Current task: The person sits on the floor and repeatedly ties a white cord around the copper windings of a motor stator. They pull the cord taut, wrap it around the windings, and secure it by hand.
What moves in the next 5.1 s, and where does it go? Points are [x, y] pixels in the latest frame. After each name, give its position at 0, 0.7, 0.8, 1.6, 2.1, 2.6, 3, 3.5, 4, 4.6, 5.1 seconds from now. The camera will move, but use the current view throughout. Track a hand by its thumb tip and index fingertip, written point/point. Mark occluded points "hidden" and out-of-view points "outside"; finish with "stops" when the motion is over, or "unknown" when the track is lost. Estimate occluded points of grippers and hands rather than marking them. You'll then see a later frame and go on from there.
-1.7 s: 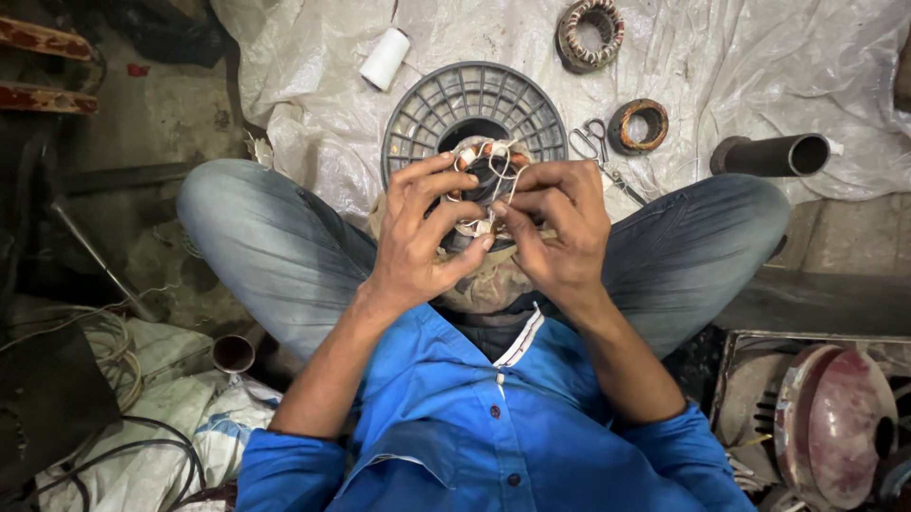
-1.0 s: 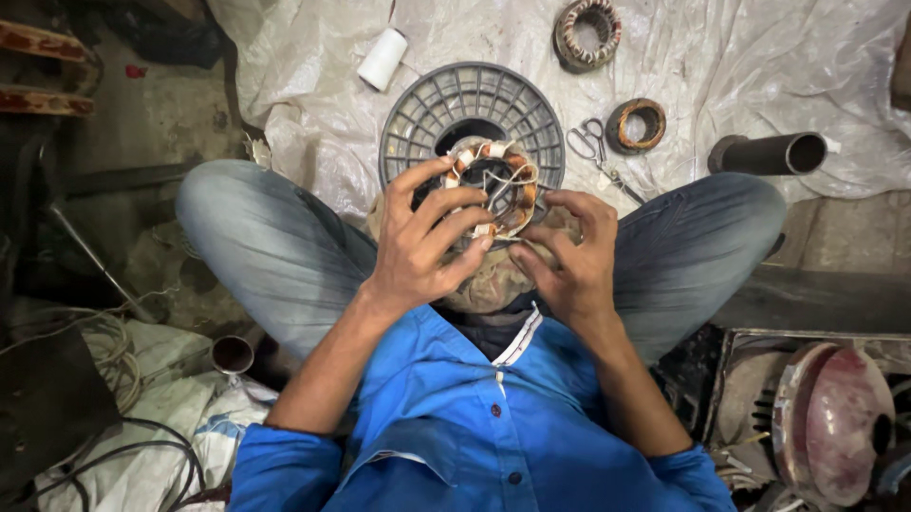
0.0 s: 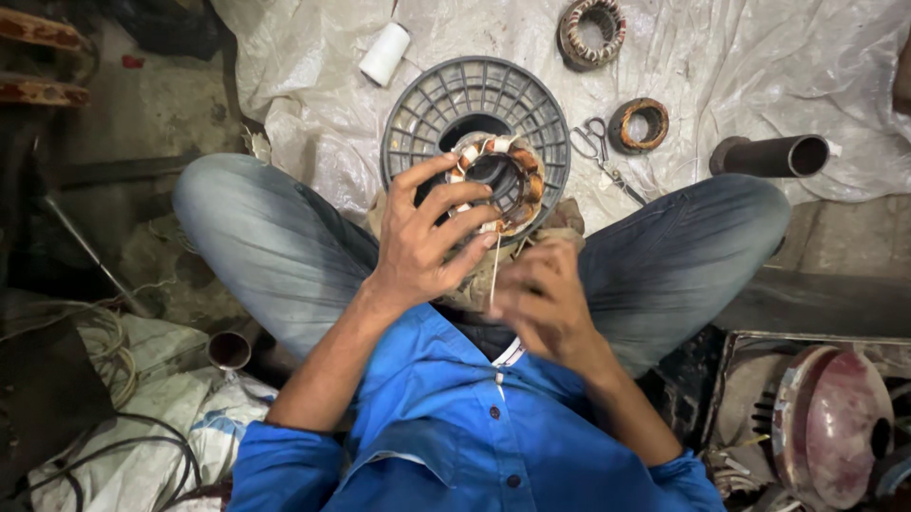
white cord: [495, 270] [498, 300] [495, 302] [538, 280] [502, 312] [499, 276] [437, 256] [483, 291] [477, 263] [367, 239] [401, 237]
left hand: [490, 233]/[490, 213] [486, 233]/[488, 211] [485, 235]/[488, 212] [477, 304]/[471, 291] [492, 328]/[485, 303] [443, 311]/[419, 265] [307, 262]/[321, 262] [453, 305]/[462, 283] [452, 296]/[435, 253] [380, 268]/[375, 256] [237, 257]/[222, 241]
right hand: [486, 314]/[490, 303] [541, 413]/[534, 416] [534, 416]/[530, 418] [621, 249]/[614, 257] [523, 319]/[535, 301] [550, 301]/[564, 293] [579, 259]/[590, 247] [511, 299]/[521, 283] [502, 304]/[508, 287] [541, 276]/[548, 262] [617, 218]/[625, 209]

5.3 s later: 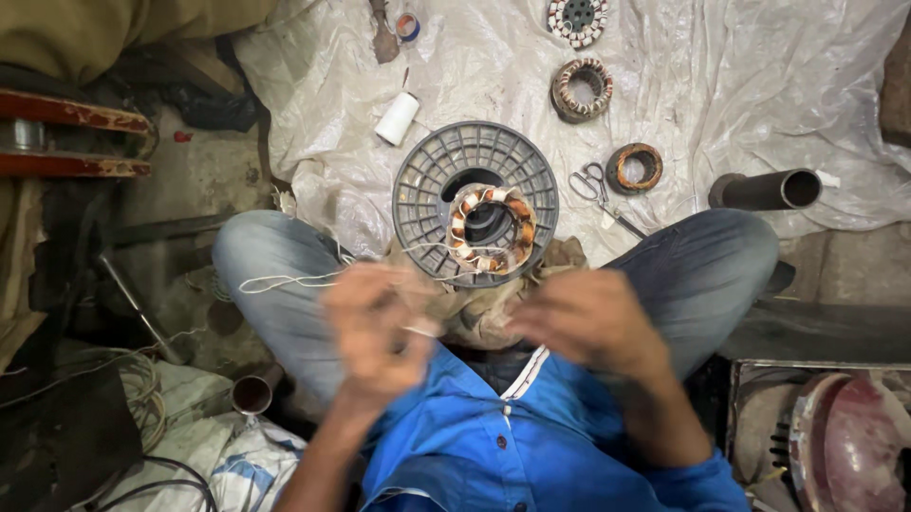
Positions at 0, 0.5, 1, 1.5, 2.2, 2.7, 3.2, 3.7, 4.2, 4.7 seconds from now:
white cord: [363, 280] [409, 277] [469, 329] [433, 312] [432, 285] [423, 276] [412, 273] [410, 268] [370, 268] [370, 267]
left hand: [421, 317]/[411, 288] [279, 297]/[275, 286] [463, 415]/[460, 379] [275, 368]/[310, 335] [491, 353]/[483, 334] [515, 366]/[511, 338] [493, 321]/[489, 302] [479, 300]/[474, 292] [471, 292]/[468, 274] [477, 289]/[474, 272]
right hand: [523, 322]/[528, 308] [603, 257]/[612, 248] [487, 418]/[486, 398] [611, 285]/[621, 276] [545, 295]/[549, 283] [559, 286]/[558, 265] [515, 312]/[517, 301] [565, 259]/[574, 253] [543, 236]/[550, 229] [542, 229]/[547, 219]

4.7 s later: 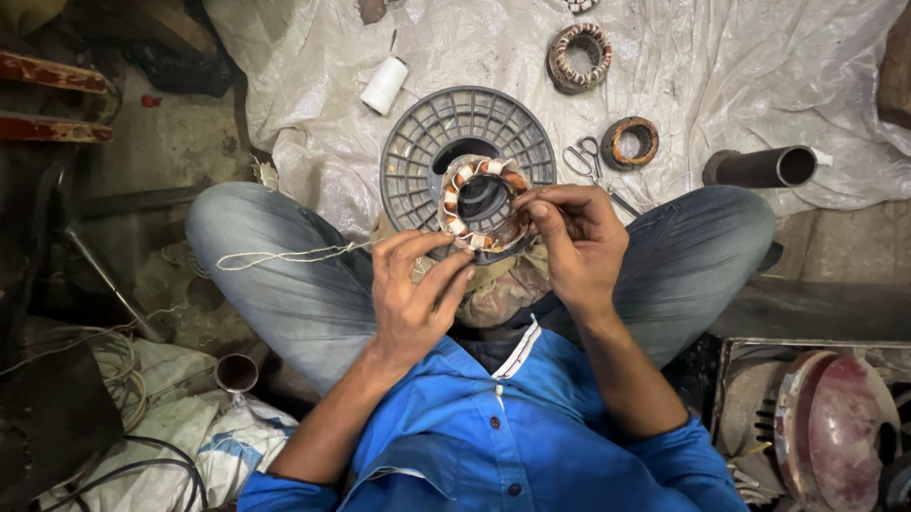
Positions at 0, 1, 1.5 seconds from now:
white cord: [356, 247] [468, 319] [462, 311]
left hand: [470, 270]/[467, 253] [487, 303]/[485, 288] [507, 399]/[510, 390]
right hand: [538, 207]/[544, 197] [469, 399]/[455, 370] [519, 317]/[495, 299]

